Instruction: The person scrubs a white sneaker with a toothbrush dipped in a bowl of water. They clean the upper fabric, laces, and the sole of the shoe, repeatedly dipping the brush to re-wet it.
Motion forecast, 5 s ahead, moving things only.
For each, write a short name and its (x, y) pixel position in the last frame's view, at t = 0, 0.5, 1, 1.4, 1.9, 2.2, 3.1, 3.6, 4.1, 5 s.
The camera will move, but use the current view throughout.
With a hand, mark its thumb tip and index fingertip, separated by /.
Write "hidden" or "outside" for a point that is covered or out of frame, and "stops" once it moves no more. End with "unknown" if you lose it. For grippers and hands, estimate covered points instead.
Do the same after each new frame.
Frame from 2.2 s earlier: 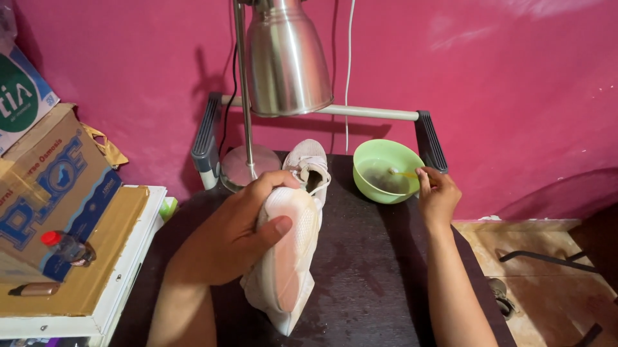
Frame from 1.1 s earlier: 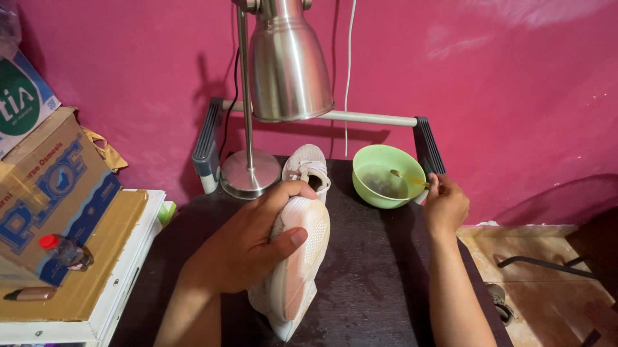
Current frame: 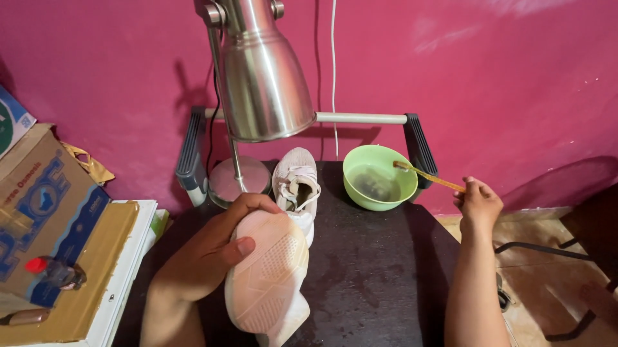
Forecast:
white sneaker: (269, 276) (269, 277) (257, 285) (255, 293) (255, 299) (252, 301) (246, 311) (260, 295) (257, 307) (251, 315)
yellow toothbrush: (432, 177) (429, 176) (440, 157) (419, 163) (412, 169) (411, 176) (400, 174) (400, 174) (403, 170) (400, 182)
left hand: (250, 241)/(279, 217) (253, 237)/(280, 212) (246, 236)/(278, 207) (238, 247)/(274, 214) (237, 250)/(275, 216) (229, 243)/(263, 221) (225, 253)/(271, 237) (253, 236)/(279, 217) (258, 264)/(263, 233) (281, 290)/(268, 231)
right hand: (471, 178)/(464, 178) (466, 179)/(461, 180) (465, 177)/(463, 180) (455, 175)/(445, 178) (449, 183)/(438, 180) (443, 197)/(432, 186) (419, 190)/(416, 193) (418, 192)/(418, 193) (421, 188)/(420, 191) (420, 195)/(419, 199)

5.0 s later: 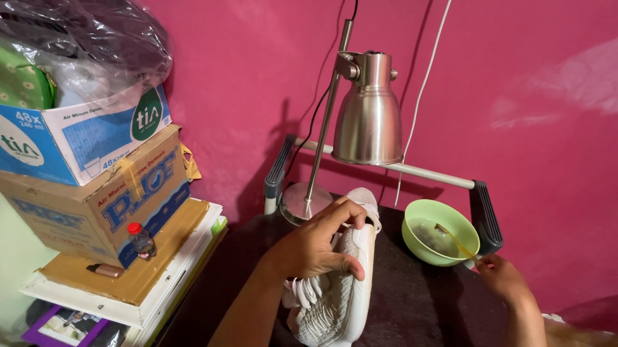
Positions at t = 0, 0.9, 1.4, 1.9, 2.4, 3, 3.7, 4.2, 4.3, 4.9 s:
white sneaker: (334, 292) (334, 292) (334, 292) (331, 283) (335, 275) (340, 275) (348, 276) (355, 282) (356, 282) (360, 287)
yellow toothbrush: (459, 244) (461, 240) (457, 246) (471, 231) (460, 242) (412, 248) (380, 244) (375, 262) (398, 247) (402, 251)
left hand: (364, 277)/(358, 230) (365, 276)/(361, 235) (364, 278)/(361, 236) (356, 250)/(354, 220) (351, 234)/(352, 214) (344, 196)/(359, 206) (350, 206)/(360, 214) (358, 213)/(363, 218) (360, 214)/(365, 220) (364, 220)/(368, 223)
right hand: (479, 261)/(477, 266) (484, 258)/(479, 261) (486, 268)/(476, 272) (485, 261)/(484, 261) (475, 277)/(473, 269) (420, 298)/(425, 266) (380, 305)/(388, 279) (391, 313)/(394, 289) (404, 308)/(408, 283) (404, 309)/(411, 284)

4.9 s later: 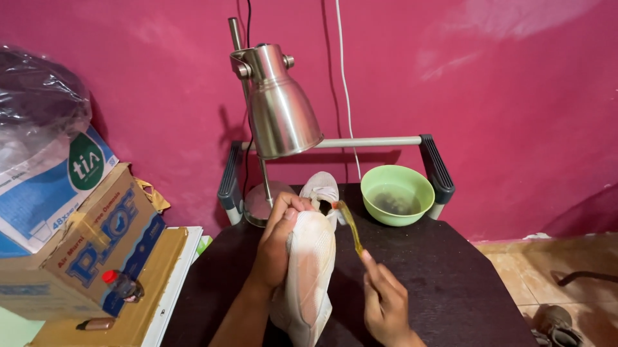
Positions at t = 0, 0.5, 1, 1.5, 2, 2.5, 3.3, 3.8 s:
white sneaker: (305, 278) (299, 274) (295, 273) stops
yellow toothbrush: (351, 228) (317, 272) (328, 258) (344, 242) (356, 231) (348, 238) (332, 257) (340, 252)
left hand: (294, 214)/(302, 215) (284, 205)/(292, 205) stops
right hand: (366, 282)/(364, 258) (345, 301)/(340, 281) (353, 295)/(343, 277) (365, 285)/(358, 269) (376, 279)/(368, 256) (369, 284)/(361, 266) (366, 294)/(349, 280) (373, 290)/(356, 274)

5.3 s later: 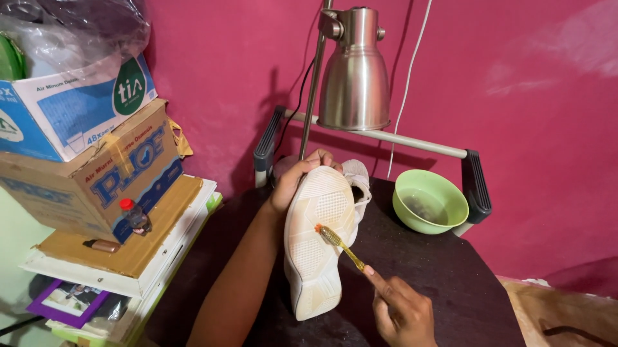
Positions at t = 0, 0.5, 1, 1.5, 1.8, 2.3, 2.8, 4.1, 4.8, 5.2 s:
white sneaker: (318, 239) (308, 241) (305, 237) stops
yellow toothbrush: (345, 249) (320, 263) (350, 239) (358, 238) (332, 261) (359, 240) (329, 260) (365, 247) (352, 252) (360, 254)
left hand: (316, 166)/(325, 168) (302, 166)/(312, 166) (301, 165)/(310, 166) (301, 167)/(313, 170) (302, 168)/(313, 170) (299, 169)/(309, 170) (299, 168)/(308, 169) (302, 166)/(311, 169) (301, 168)/(312, 171) (297, 167)/(308, 168)
right hand: (384, 292)/(370, 270) (359, 298)/(351, 278) (379, 282)/(368, 261) (381, 280)/(374, 263) (368, 289)/(356, 277) (385, 281)/(371, 268) (367, 288)/(355, 277) (395, 286)/(387, 270) (388, 290)/(377, 273) (395, 292)/(384, 274)

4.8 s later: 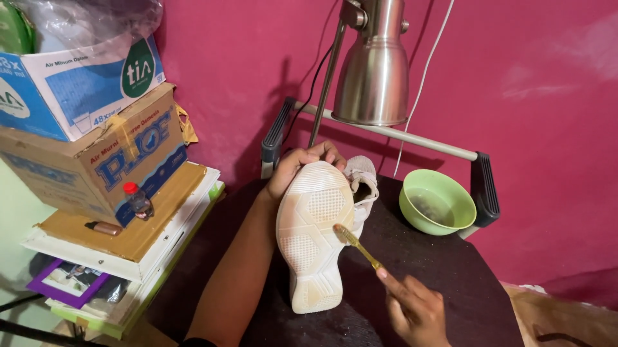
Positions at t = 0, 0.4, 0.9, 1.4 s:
yellow toothbrush: (360, 248) (368, 250) (347, 252) (348, 251)
right hand: (395, 287)/(385, 270) (401, 291)/(391, 271) (376, 289)/(371, 272) (379, 291)/(371, 274)

